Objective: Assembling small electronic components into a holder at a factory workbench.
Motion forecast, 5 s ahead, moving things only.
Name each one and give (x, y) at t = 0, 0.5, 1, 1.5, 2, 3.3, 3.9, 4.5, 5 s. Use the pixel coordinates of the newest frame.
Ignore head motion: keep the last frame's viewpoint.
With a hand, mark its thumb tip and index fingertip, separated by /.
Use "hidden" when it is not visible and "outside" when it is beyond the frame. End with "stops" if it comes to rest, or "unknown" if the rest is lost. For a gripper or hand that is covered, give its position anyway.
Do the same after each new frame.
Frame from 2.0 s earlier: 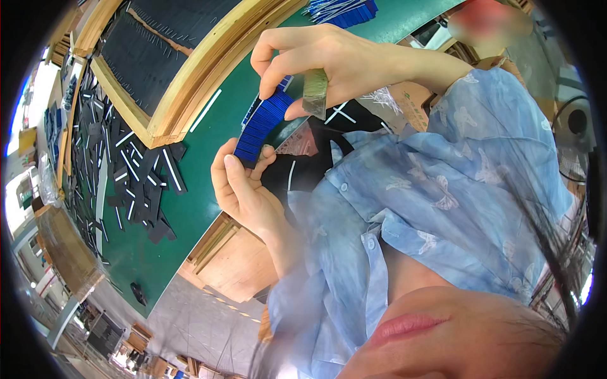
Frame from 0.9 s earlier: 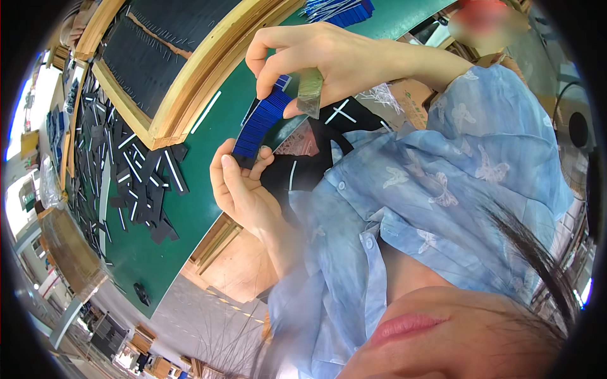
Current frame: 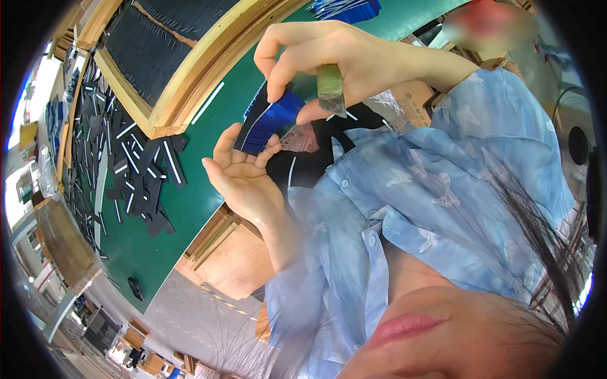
tape-wrapped metal blade: (331, 90) (332, 79) (331, 81) (322, 80) (311, 92) (311, 88) stops
left hand: (200, 163)/(238, 127) (201, 163)/(234, 126) (201, 165)/(234, 127) (232, 139)/(239, 125) (235, 140)/(241, 126) (230, 139)/(239, 122) stops
right hand: (309, 116)/(286, 100) (305, 109)/(287, 89) (307, 109)/(290, 90) (304, 103)/(283, 90) (308, 97)/(288, 84) (302, 107)/(283, 89) (302, 109)/(278, 90) unknown

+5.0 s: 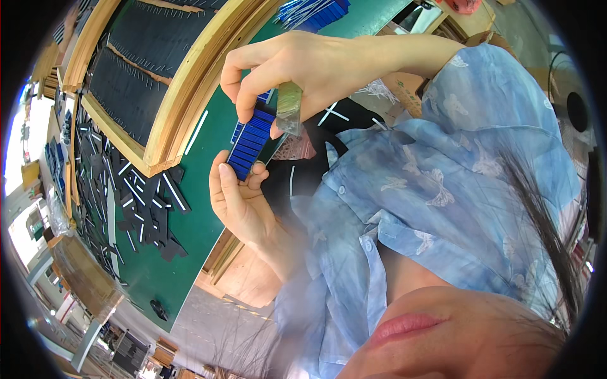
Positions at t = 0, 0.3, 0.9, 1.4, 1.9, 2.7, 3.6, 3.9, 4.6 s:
tape-wrapped metal blade: (288, 108) (288, 109) (283, 71) (265, 85) (265, 69) hidden hidden hidden hidden
black backing board: (248, 140) (248, 141) (253, 143) (251, 144) (241, 130) outside outside outside outside
right hand: (281, 127)/(256, 117) (281, 129)/(256, 118) (277, 102)/(268, 106) (265, 126)/(260, 105) (264, 102)/(266, 92) outside outside unknown

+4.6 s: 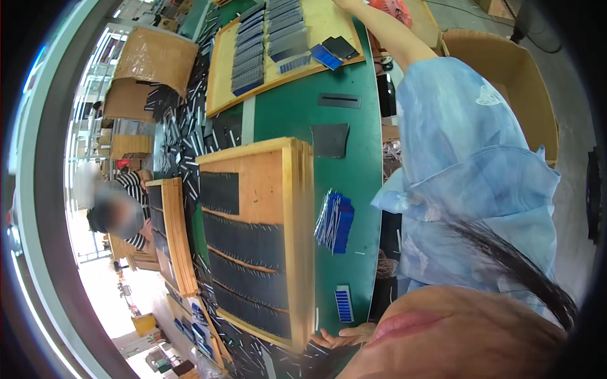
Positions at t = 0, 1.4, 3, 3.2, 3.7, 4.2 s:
stack of blue solar cell strips: hidden hidden hidden (308, 293) (340, 307) (341, 304)
left hand: (332, 331)/(317, 330) (320, 319)/(308, 319) (360, 304)/(327, 313) (357, 306)/(324, 314) (350, 307)/(316, 315) (351, 307)/(315, 316)

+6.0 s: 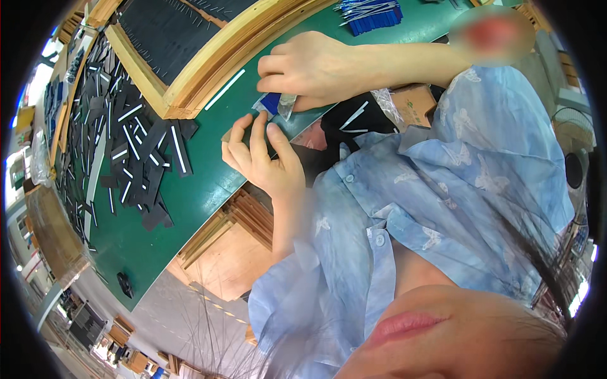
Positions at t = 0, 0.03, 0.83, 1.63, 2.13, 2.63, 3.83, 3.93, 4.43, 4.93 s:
tape-wrapped metal blade: (286, 105) (285, 107) (280, 115) (330, 66) (347, 103) (340, 89) (349, 49) (348, 60) (268, 88) (307, 91)
stack of blue solar cell strips: (274, 100) (274, 101) (269, 107) (297, 79) (295, 78) (299, 80) (279, 85) stops
black backing board: (178, 150) (178, 150) (178, 150) (178, 150) (178, 150) (178, 150) (178, 150) (167, 160) (273, 119) (241, 126)
white adhesive liner strip: (178, 150) (178, 150) (178, 150) (178, 150) (178, 150) (178, 150) (178, 150) (166, 156) (273, 118) (312, 162)
left hand: (272, 126)/(265, 114) (271, 127)/(264, 115) (267, 127)/(255, 106) (317, 92)/(289, 58) (314, 78)/(296, 54) (311, 79)/(299, 56) (182, 166)/(167, 171) (179, 170)/(168, 176) (254, 122)/(254, 109) (212, 145)/(218, 130)
right hand: (290, 103)/(279, 86) (291, 103)/(275, 88) (291, 106)/(264, 96) (334, 79)/(303, 46) (338, 106)/(320, 65) (331, 101)/(305, 62) (322, 60)/(309, 49) (319, 73)/(308, 60) (263, 86)/(256, 62) (338, 133)/(333, 121)

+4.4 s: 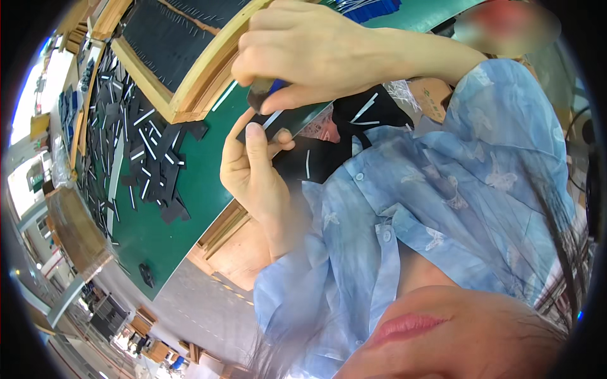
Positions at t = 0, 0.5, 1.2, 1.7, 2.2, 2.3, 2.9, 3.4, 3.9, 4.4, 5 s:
tape-wrapped metal blade: (260, 92) (301, 91) (346, 93) (325, 63) (337, 72) (342, 69) (342, 71) (332, 65) (336, 69) (303, 43) (351, 24)
black backing board: (269, 120) (243, 127) (226, 145) (229, 142) (260, 109) (263, 106) (266, 105) (278, 108) (278, 108) (277, 113) (276, 85)
blue solar cell strip: (282, 83) (282, 83) (282, 83) (282, 82) (278, 108) (280, 104) (281, 104) (280, 110) (278, 113) (278, 117) (269, 92)
white adhesive liner strip: (272, 118) (316, 159) (353, 128) (373, 112) stops
left hand: (252, 124)/(253, 110) (217, 146)/(224, 131) (197, 182)/(207, 157) (195, 184)/(210, 154) (200, 160)/(238, 117) (202, 159)/(244, 114) (204, 159)/(246, 113) (242, 127)/(254, 110) (241, 128)/(254, 111) (249, 126)/(257, 110) (245, 107)/(257, 98)
right hand: (257, 90)/(245, 70) (337, 130)/(328, 118) (334, 91)/(326, 88) (318, 67)/(297, 52) (317, 88)/(291, 71) (320, 87)/(294, 68) (324, 91)/(295, 71) (319, 94)/(295, 77) (321, 98)/(297, 80) (293, 86)/(277, 48) (316, 71)/(296, 49)

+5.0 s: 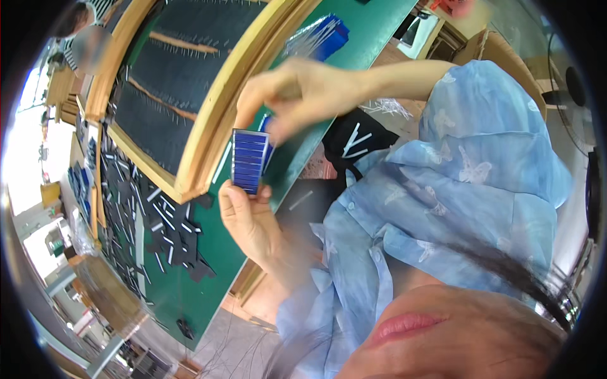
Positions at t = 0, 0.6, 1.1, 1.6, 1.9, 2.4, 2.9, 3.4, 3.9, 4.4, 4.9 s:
tape-wrapped metal blade: (285, 95) hidden hidden hidden hidden (225, 167) (301, 199) (282, 110) (291, 132) (285, 119) (285, 122)
black backing board: (248, 162) outside hidden hidden hidden hidden hidden hidden hidden hidden hidden
black backing board: hidden hidden hidden (182, 211) (180, 213) (219, 199) (219, 191) (216, 200) (228, 185) (245, 166) (246, 168)
blue solar cell strip: hidden (258, 149) (258, 149) (258, 149) (258, 149) (258, 149) (258, 149) (260, 144) (251, 158) (252, 167) (253, 167)
left hand: (228, 187)/(237, 175) (221, 197)/(216, 181) (229, 202)/(222, 190) (186, 221)/(172, 219) (182, 222)/(173, 219) (220, 196)/(211, 185) (203, 219)/(203, 203) (202, 237)/(204, 217) (199, 236)/(213, 200) (203, 224)/(230, 178) (211, 214)/(232, 177)
right hand: (268, 150)/(249, 134) outside outside (213, 8)/(198, 0) (211, 59)/(193, 54) (227, 187)/(205, 180) (300, 174)/(286, 174) (285, 124)/(258, 119) (279, 143)/(254, 145) (279, 147)/(250, 137) (281, 149)/(250, 139)

